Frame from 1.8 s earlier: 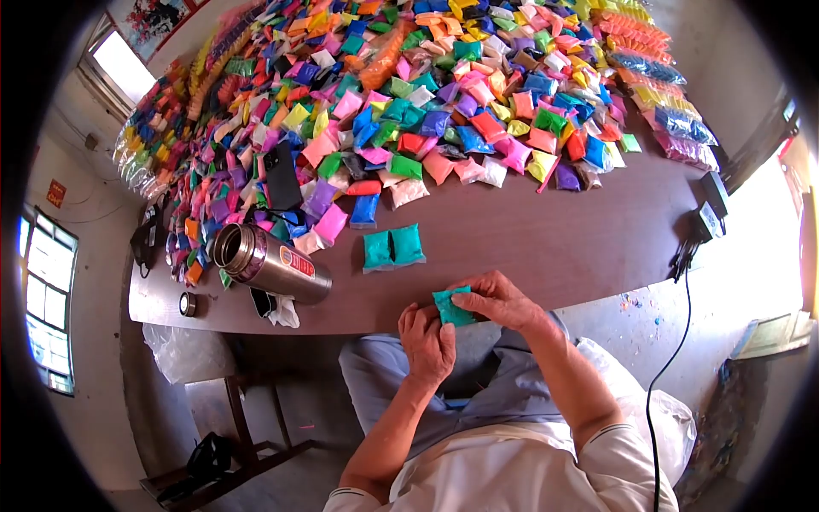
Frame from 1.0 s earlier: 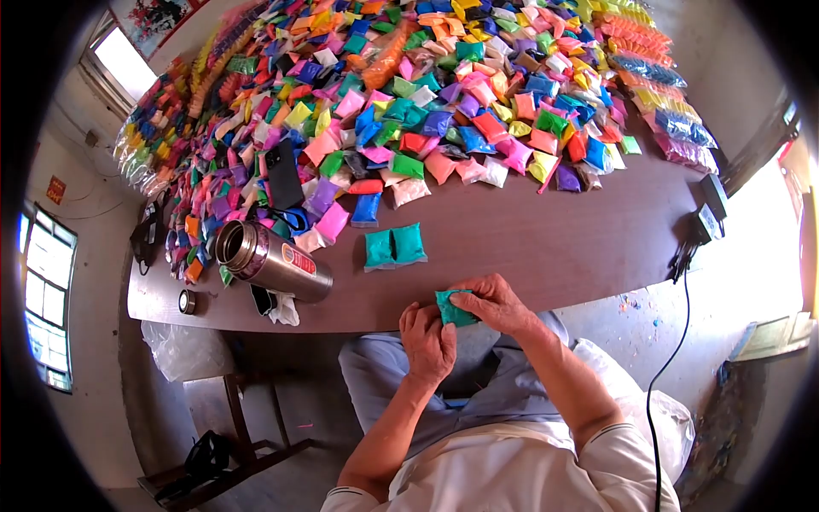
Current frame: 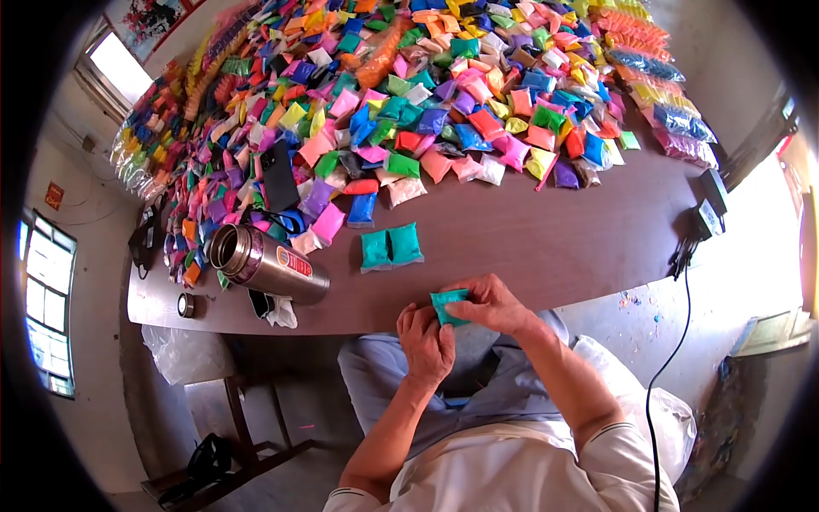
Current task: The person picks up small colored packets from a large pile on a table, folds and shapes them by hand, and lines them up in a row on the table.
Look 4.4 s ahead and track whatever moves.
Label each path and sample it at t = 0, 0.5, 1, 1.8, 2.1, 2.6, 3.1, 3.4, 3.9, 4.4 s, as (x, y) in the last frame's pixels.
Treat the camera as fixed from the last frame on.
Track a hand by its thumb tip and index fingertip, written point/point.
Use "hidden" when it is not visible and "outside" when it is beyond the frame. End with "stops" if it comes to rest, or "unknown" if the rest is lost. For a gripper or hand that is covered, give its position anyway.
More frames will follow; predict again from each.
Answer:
left hand: (448, 323)/(444, 316) (449, 323)/(444, 316) (443, 321)/(443, 321) (438, 319)/(443, 334) (442, 320)/(445, 330) (445, 322)/(445, 329) (449, 321)/(444, 319) stops

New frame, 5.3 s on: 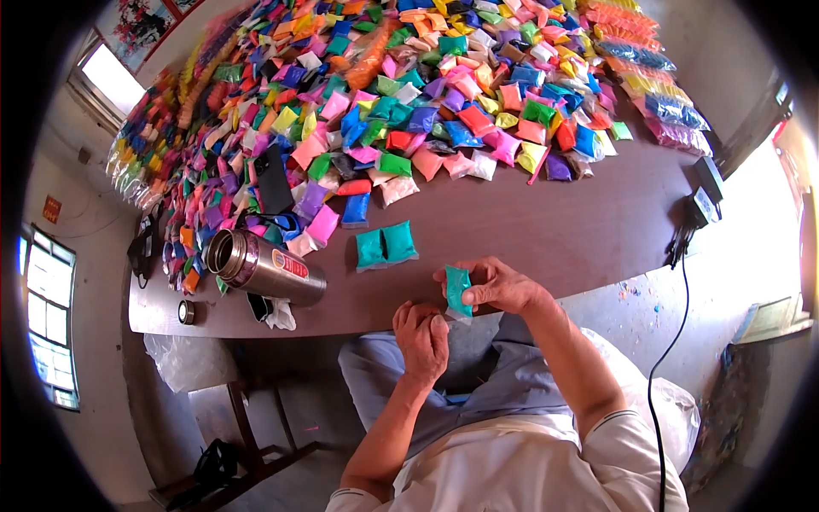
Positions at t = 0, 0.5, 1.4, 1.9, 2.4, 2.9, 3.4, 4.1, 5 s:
teal packet: (458, 292) (455, 277) (431, 234) stops
teal packet: hidden hidden (548, 98) (548, 98) (548, 98) (548, 98) (575, 103) (462, 289) (457, 305)
right hand: (461, 302)/(438, 283) (453, 278)/(442, 269) (443, 229)/(444, 207) (487, 195)/(485, 190) (576, 122)/(577, 109) (572, 108)/(565, 97) (583, 104)/(585, 105) (474, 290)/(464, 272) (453, 305)/(449, 294)

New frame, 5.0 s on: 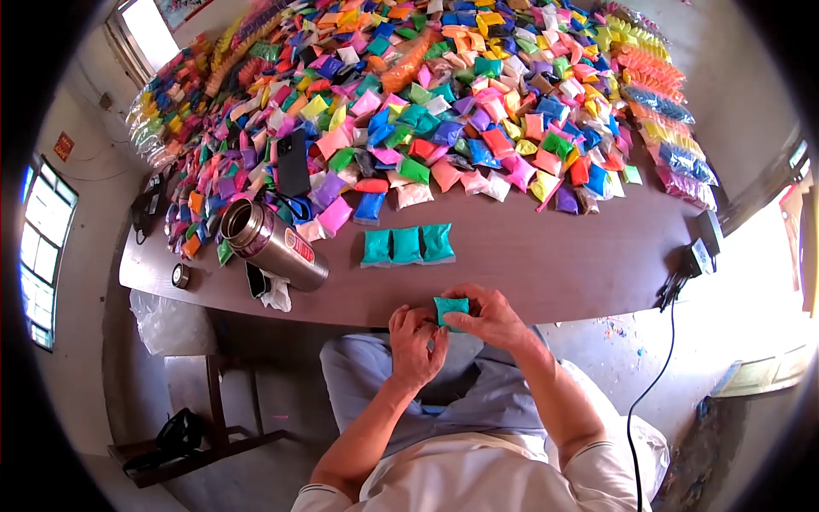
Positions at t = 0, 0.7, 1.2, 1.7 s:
right hand: (450, 312)/(447, 301) (451, 310)/(450, 305) (457, 291)/(449, 284) (435, 287)/(449, 284)

